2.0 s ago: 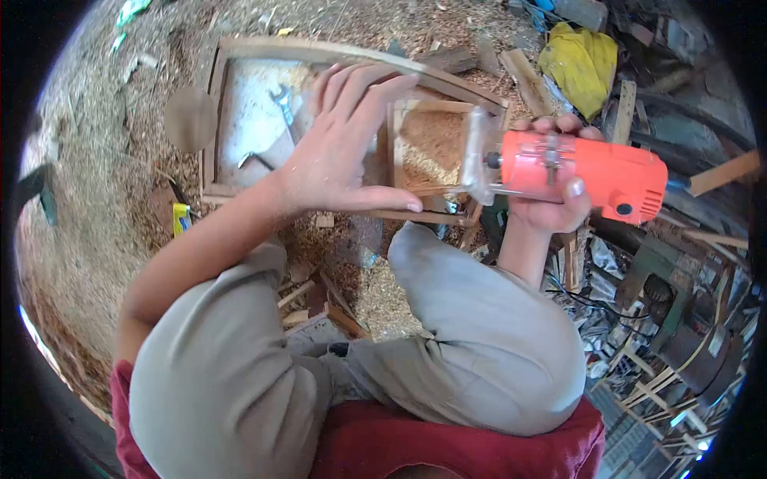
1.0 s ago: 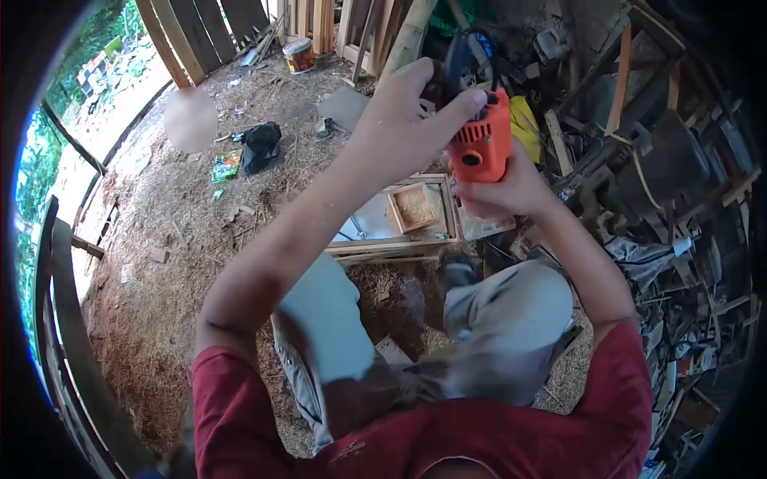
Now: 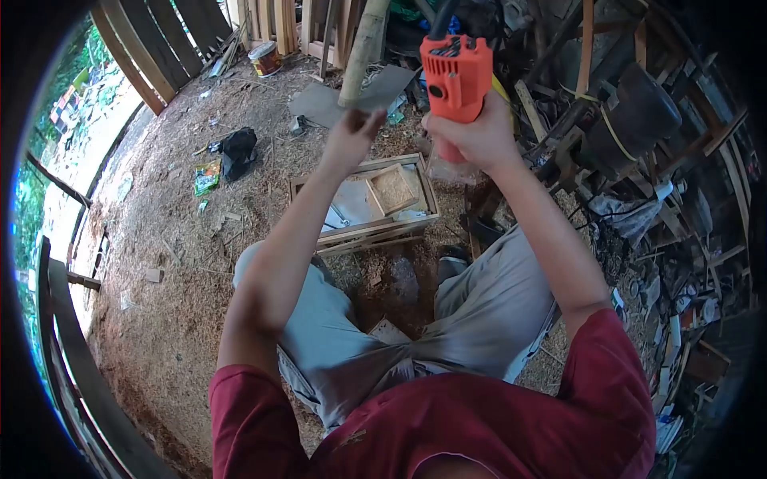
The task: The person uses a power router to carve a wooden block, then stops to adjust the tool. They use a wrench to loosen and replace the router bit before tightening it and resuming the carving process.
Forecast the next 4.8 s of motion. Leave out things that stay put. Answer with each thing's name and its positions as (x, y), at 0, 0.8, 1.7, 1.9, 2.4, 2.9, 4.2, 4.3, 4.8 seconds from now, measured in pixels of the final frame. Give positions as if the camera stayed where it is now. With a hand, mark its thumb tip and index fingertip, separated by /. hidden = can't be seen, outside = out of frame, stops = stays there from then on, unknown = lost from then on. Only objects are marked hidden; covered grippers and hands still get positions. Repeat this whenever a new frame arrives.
orange trim router: (457, 96) (483, 122) (502, 126) (508, 127) (516, 128) (516, 128) (502, 130) (501, 130) (496, 127)
square carved wooden block: (393, 189) (393, 189) (402, 166) (405, 172) (419, 148) (414, 163) (400, 168) (395, 166) (396, 153)
left hand: (383, 116)/(370, 118) (393, 216)/(370, 165) (409, 187)/(399, 137) (403, 192)/(399, 145) (421, 168)/(421, 131) (417, 175)/(418, 146) (398, 186)/(397, 153) (397, 185)/(394, 151) (378, 141)/(395, 152)
right hand: (430, 123)/(442, 87) (458, 128)/(473, 109) (478, 129)/(492, 113) (486, 129)/(498, 115) (495, 130)/(506, 116) (493, 130)/(506, 116) (478, 133)/(491, 117) (478, 131)/(490, 115) (473, 128)/(485, 113)

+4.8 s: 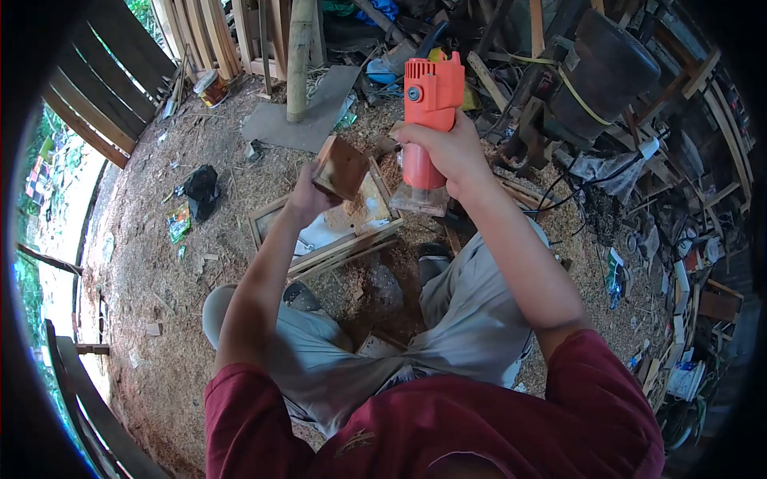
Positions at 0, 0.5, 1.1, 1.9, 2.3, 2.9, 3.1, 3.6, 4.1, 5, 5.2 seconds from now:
orange trim router: (429, 125) (415, 132) (408, 135) (405, 139) (403, 139) (403, 140) (401, 141) (399, 143) (358, 172) (324, 170) (327, 175)
square carved wooden block: (340, 168) (334, 203) (335, 207) (336, 208) stops
left hand: (319, 161)/(342, 166) (318, 206)/(310, 193) (321, 231)/(325, 215) (316, 229)/(318, 215) (317, 231)/(317, 218) (330, 239)/(321, 210) (332, 237)/(320, 212) (322, 198)/(306, 189) (217, 146)/(237, 143) (189, 140)/(207, 145) (196, 145)/(210, 151)
right hand: (401, 134)/(415, 110) (384, 140)/(400, 118) (379, 143)/(394, 122) (374, 147)/(388, 128) (374, 147)/(388, 129) (373, 148)/(387, 130) (373, 149)/(385, 131) (378, 136)/(383, 133) (341, 164)/(342, 169) (305, 184)/(322, 153) (310, 188)/(324, 159)

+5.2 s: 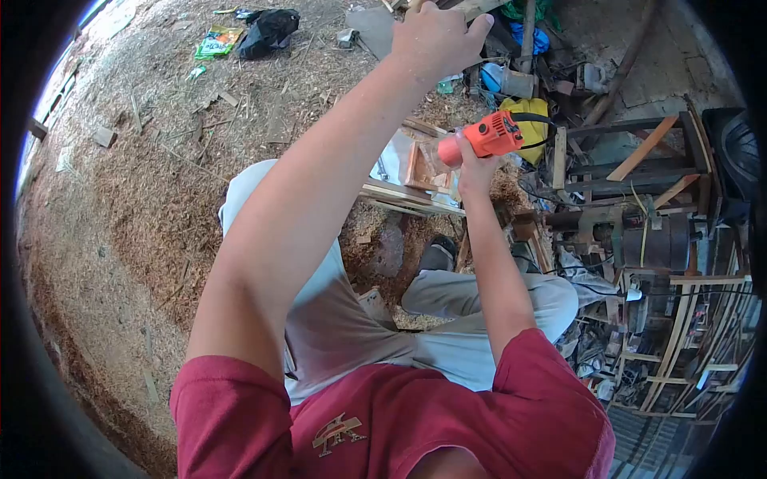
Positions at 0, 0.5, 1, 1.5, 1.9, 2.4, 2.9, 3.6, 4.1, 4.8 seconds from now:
orange trim router: (479, 140) (471, 143) (473, 161) (471, 142) (470, 141) (471, 153) (470, 161) (481, 166) (464, 171) (461, 173)
left hand: (488, 20)/(456, 27) (466, 32)/(431, 35) (459, 71)/(434, 61) (431, 86)/(423, 72) (419, 88)/(417, 73) (414, 97)/(415, 79) (424, 95)/(418, 75) (427, 91)/(419, 75) (428, 95)/(424, 79) (418, 100)/(420, 82)
right hand: (458, 135)/(483, 125) (450, 138)/(472, 130) (448, 168)/(466, 144) (452, 153)/(462, 129) (452, 157)/(459, 128) (454, 169)/(459, 137) (453, 179)/(457, 143) (465, 179)/(476, 147) (447, 184)/(459, 153) (438, 186)/(448, 156)

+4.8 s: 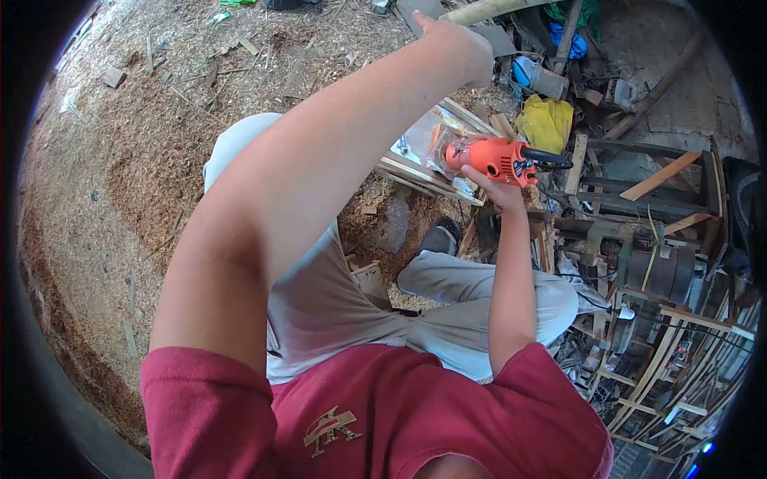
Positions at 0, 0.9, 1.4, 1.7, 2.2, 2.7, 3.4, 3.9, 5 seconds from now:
orange trim router: (488, 159) (489, 161) (493, 162) (493, 160) (535, 159) (689, 191) (643, 224) (650, 236) (643, 253)
square carved wooden block: (443, 148) (448, 156) (449, 152) (454, 152) (483, 162) (636, 211) (602, 188) (628, 182) (617, 193)
left hand: (461, 75)/(464, 57) (421, 161)/(442, 120) (432, 176)/(449, 118) (441, 180)/(458, 117) (460, 164)/(484, 106) (633, 97)/(617, 84) (579, 94)/(592, 109) (632, 244)/(620, 124) (626, 237)/(607, 129)
right hand: (463, 169)/(476, 139) (463, 173)/(473, 151) (469, 174)/(476, 152) (469, 171)/(477, 150) (519, 163)/(527, 146) (698, 206)/(681, 159) (608, 221)/(648, 182) (644, 248)/(652, 197) (613, 254)/(644, 200)

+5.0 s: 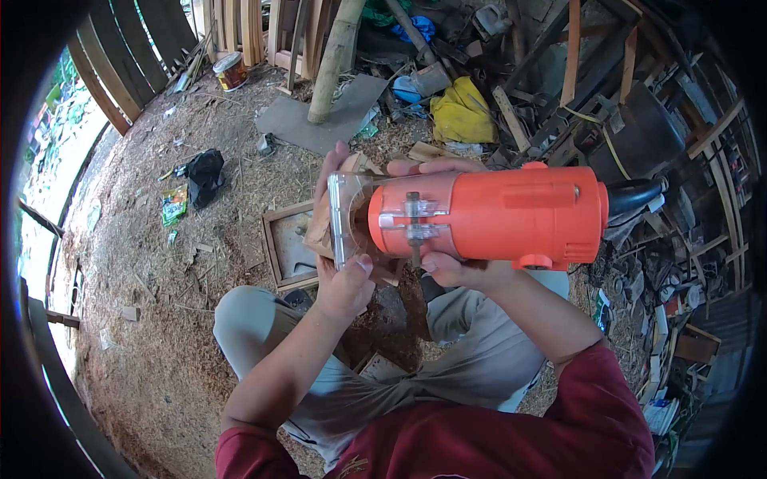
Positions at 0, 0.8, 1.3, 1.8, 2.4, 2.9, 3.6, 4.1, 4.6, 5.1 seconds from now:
orange trim router: (479, 217) (448, 175) (466, 180) (469, 214) (495, 164) (519, 167) (484, 163) (457, 154) (440, 160) (447, 169)
square carved wooden block: (348, 223) (376, 249) (371, 261) (370, 263) (346, 232) (356, 231) stops
left hand: (377, 259)/(340, 154) (344, 223)/(382, 194) (351, 254)/(365, 179) (316, 213)/(370, 190) (323, 212)/(327, 216) (374, 195)/(403, 165) (382, 195)/(390, 164) (374, 196)/(376, 168) (345, 204)/(351, 173) (354, 210)/(370, 184)
right hand: (412, 271)/(418, 170) (414, 197)/(428, 126) (445, 199)/(455, 128) (439, 263)/(427, 184) (487, 147)/(499, 108) (515, 155)/(523, 120) (484, 153)/(485, 115) (457, 139)/(460, 107) (429, 167)/(426, 143) (423, 175)/(427, 158)

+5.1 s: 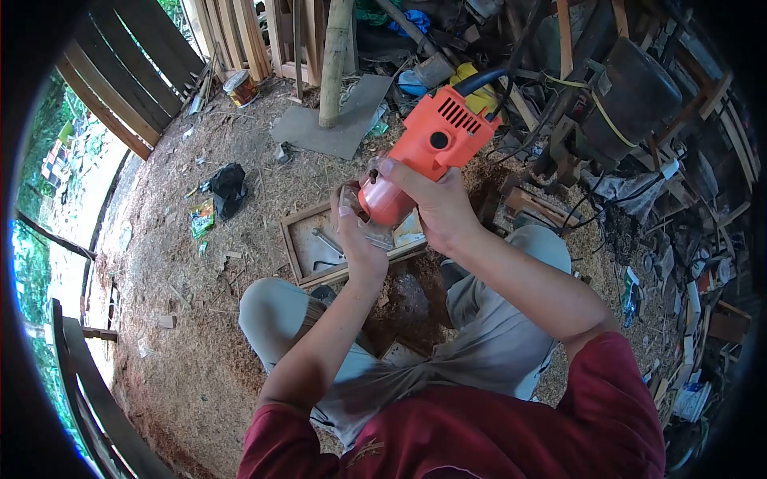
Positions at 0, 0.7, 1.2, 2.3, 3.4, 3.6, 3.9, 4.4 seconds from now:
orange trim router: (419, 156) (467, 147) (419, 200) (382, 235) (412, 204) (411, 206) (410, 208) (386, 228)
left hand: (339, 204)/(356, 180) (244, 196)/(299, 170) (268, 192)/(291, 176) (328, 205)/(338, 195) (389, 245)/(386, 229) (385, 248)/(383, 234) (379, 238)/(382, 228) (360, 247)/(389, 241)
right hand: (389, 165)/(396, 148) (439, 142)/(450, 123) (395, 219)/(393, 186) (362, 256)/(364, 226) (419, 158)/(397, 176) (420, 157)/(391, 175) (410, 168)/(397, 170) (378, 183)/(376, 180)

